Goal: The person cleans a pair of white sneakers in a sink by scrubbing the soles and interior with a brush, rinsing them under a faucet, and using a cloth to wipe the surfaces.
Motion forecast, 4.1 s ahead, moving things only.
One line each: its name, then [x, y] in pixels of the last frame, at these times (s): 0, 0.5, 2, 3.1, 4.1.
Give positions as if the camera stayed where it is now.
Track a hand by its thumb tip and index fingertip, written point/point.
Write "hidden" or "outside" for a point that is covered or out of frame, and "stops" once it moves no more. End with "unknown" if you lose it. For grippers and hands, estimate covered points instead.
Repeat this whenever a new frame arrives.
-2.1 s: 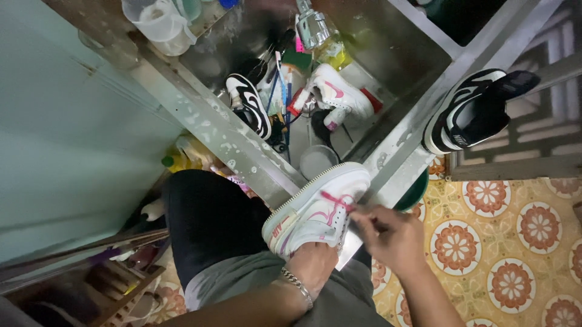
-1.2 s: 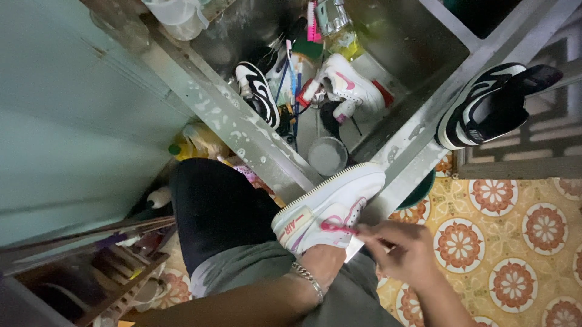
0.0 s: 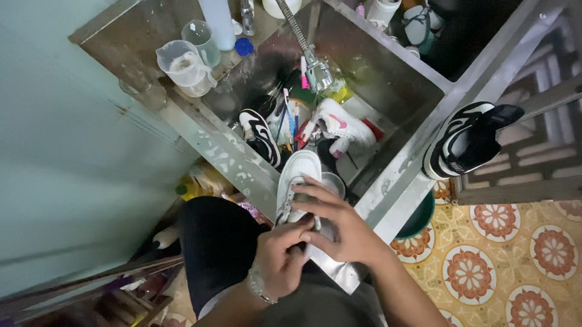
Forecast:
white sneaker with pink outline swoosh: [298, 189] [296, 207] [240, 107] [324, 142] [336, 155]
black scrubbing brush: [326, 154] [326, 154] [330, 140] [344, 178] [339, 195]
left hand: [298, 246]/[314, 232] [267, 210]/[264, 193] [227, 119]/[232, 114] [316, 131]/[322, 139] [322, 144]/[322, 157]
right hand: [300, 232]/[289, 204] [326, 183]/[327, 192] [343, 164]/[342, 146] [361, 198]/[349, 182] [354, 207]/[353, 203]

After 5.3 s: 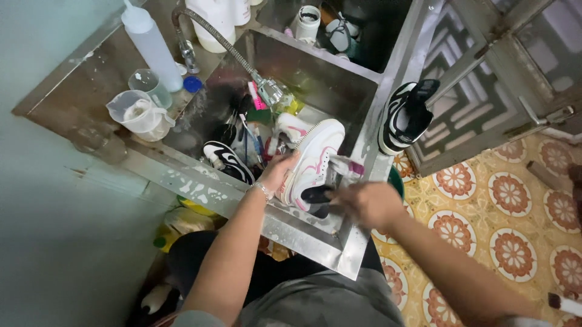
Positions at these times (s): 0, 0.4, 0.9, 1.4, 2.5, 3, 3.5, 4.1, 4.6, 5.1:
white sneaker with pink outline swoosh: [312, 165] [313, 164] [313, 165] [309, 163] [310, 162] [313, 163] [310, 161] [305, 153] [315, 160] [308, 153]
black scrubbing brush: [320, 195] [338, 176] [321, 189] [338, 169] [330, 192] [321, 200] [329, 196] [313, 196] [320, 197] [312, 201]
left hand: [303, 152]/[304, 164] [305, 155]/[305, 165] [303, 152]/[300, 165] [296, 149]/[301, 155] [298, 151]/[301, 162] [299, 150]/[300, 163] [293, 150]/[291, 167] [285, 147]/[293, 144] [294, 151]/[301, 157] [286, 149]/[293, 152]
right hand: [342, 203]/[333, 198] [344, 188]/[341, 182] [334, 188]/[335, 189] [342, 180]/[338, 177] [341, 203]/[342, 200] [336, 211]/[336, 208] [346, 207]/[346, 202] [321, 195]/[315, 199] [338, 221]/[328, 200] [320, 212]/[313, 214]

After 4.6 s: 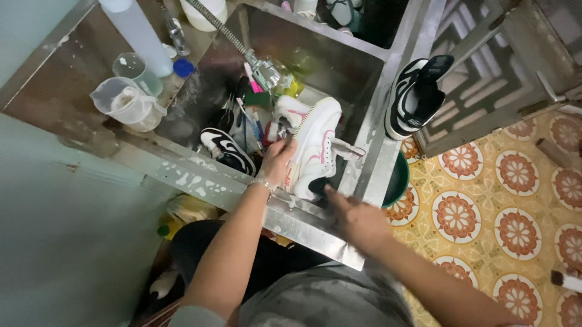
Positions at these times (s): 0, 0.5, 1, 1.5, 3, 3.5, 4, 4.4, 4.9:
white sneaker with pink outline swoosh: [315, 148] [307, 141] [307, 141] [306, 165] [299, 157] [300, 157] [302, 158] [302, 160] [297, 156]
black scrubbing brush: [321, 188] [312, 193] [310, 190] [326, 218] [320, 207] [314, 210] [319, 209] [317, 211] [313, 210]
left hand: [292, 140]/[300, 145] [284, 137]/[292, 140] [282, 136]/[291, 149] [281, 171]/[285, 146] [272, 167]/[280, 154] [272, 166]/[280, 154] [273, 166]/[281, 153] [274, 168]/[281, 155] [269, 162]/[278, 147]
right hand: [340, 214]/[329, 192] [321, 204]/[314, 206] [316, 196]/[312, 194] [343, 228]/[336, 215] [327, 215]/[323, 214] [325, 211]/[318, 211] [334, 220]/[330, 221] [325, 216]/[322, 215] [326, 211]/[314, 210]

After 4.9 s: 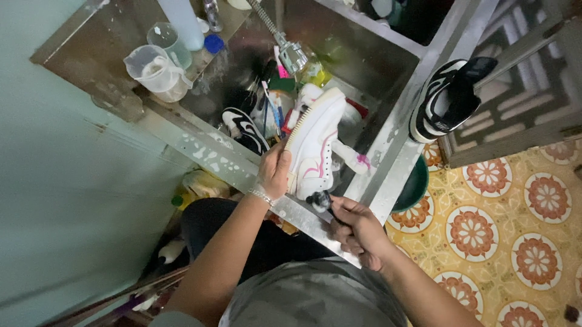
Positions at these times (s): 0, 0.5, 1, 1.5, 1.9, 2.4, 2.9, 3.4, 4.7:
white sneaker with pink outline swoosh: [315, 145] [302, 137] [307, 139] [308, 142] [308, 142] [303, 139] [267, 168] [268, 172] [285, 187]
black scrubbing brush: [322, 202] [314, 194] [319, 182] [337, 160] [331, 165] [323, 170] [315, 175] [329, 152] [292, 186]
left hand: [286, 147]/[297, 134] [280, 144]/[293, 142] [289, 126]/[294, 143] [284, 134]/[286, 148] [287, 132]/[288, 154] [282, 129]/[289, 132] [245, 162]/[255, 160] [250, 168]/[262, 167] [278, 209]/[268, 167]
right hand: [335, 204]/[323, 201] [321, 202]/[318, 200] [339, 195]/[339, 193] [357, 173]/[351, 167] [348, 172]/[347, 174] [346, 181]/[342, 175] [325, 173]/[329, 177] [348, 155]/[343, 150] [317, 187]/[312, 188]

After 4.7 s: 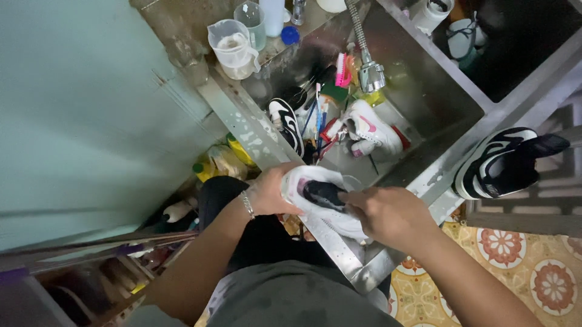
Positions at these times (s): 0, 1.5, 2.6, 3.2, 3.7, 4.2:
white sneaker with pink outline swoosh: [320, 194] [314, 198] [308, 197] [302, 196] [306, 197] [311, 197]
black scrubbing brush: [327, 196] [323, 203] [312, 202] [304, 200] [308, 201] [324, 202]
left hand: [307, 214]/[309, 170] [300, 214]/[298, 168] stops
right hand: [352, 206]/[346, 205] [352, 222]/[339, 209] [336, 212]/[331, 214] [326, 212]/[313, 203] [337, 222]/[325, 205] [351, 225]/[341, 209]

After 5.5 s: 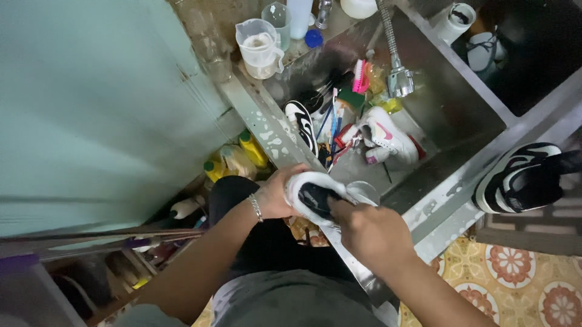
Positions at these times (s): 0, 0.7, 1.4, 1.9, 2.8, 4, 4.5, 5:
white sneaker with pink outline swoosh: [320, 197] [322, 198] [324, 201] [325, 204] [329, 204] [324, 202] [323, 198] [325, 186]
black scrubbing brush: [320, 200] [323, 202] [328, 204] [329, 208] [343, 212] [331, 207] [322, 202] [425, 187]
left hand: [306, 167]/[324, 180] [318, 217]/[319, 177] [321, 220]/[322, 182] [324, 218]/[323, 182] [321, 217]/[320, 178] [317, 201]/[318, 180] [316, 196]/[318, 178] [312, 210]/[290, 178]
right hand: [354, 218]/[332, 204] [367, 218]/[341, 212] [362, 222]/[344, 207] [355, 220]/[347, 218] [369, 231]/[358, 217] [366, 231]/[348, 212] [357, 222]/[333, 198] [438, 223]/[436, 209]

